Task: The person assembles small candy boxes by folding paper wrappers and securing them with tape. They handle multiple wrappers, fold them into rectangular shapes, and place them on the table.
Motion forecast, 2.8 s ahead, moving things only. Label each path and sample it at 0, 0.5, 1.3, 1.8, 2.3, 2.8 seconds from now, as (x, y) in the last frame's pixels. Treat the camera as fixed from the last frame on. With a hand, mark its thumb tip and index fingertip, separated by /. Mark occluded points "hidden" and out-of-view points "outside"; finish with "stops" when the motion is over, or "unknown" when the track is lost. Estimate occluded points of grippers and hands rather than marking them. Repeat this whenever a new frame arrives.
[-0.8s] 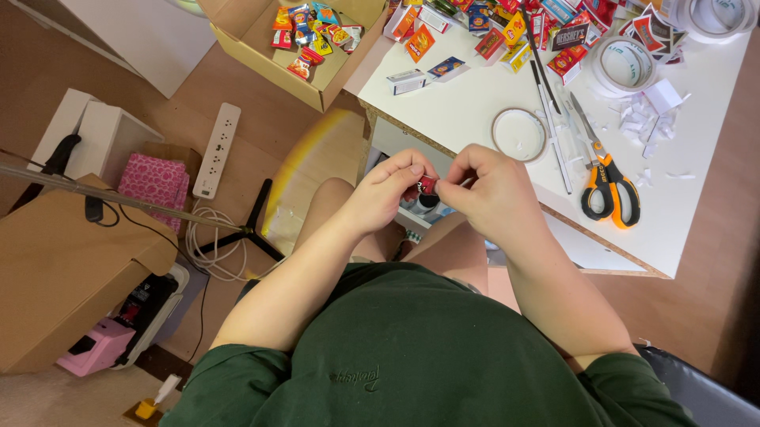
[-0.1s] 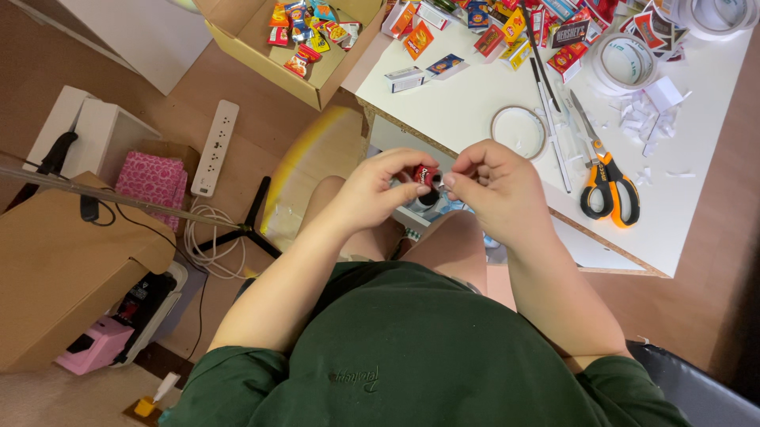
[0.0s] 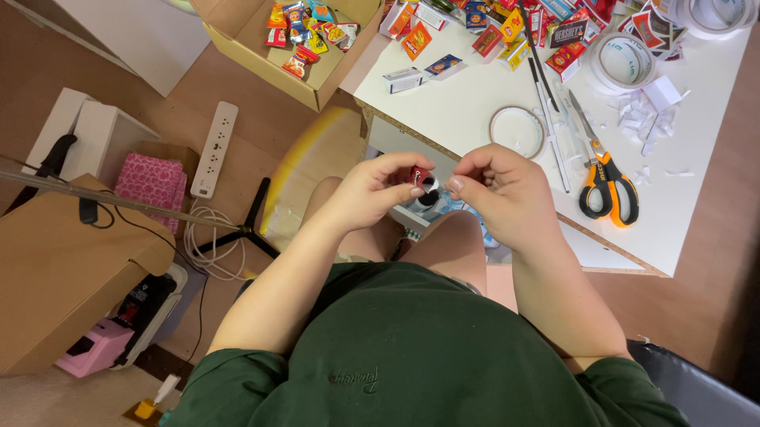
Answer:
small red candy wrapper: (419, 177) (424, 182) (472, 153) (463, 149) (438, 135) (424, 147)
long silver tweezers: (574, 128) (574, 128) (574, 128) (599, 92) (650, 66) (582, 101)
left hand: (425, 191)/(433, 165) (424, 194)/(436, 152) (458, 148)/(471, 151) (450, 145)/(462, 141) (426, 135)/(434, 124) (411, 142)/(426, 126)
right hand: (453, 182)/(454, 174) (445, 195)/(437, 197) (573, 141)/(586, 126) (581, 109)/(580, 110) (588, 93)/(602, 79) (553, 128)/(529, 113)

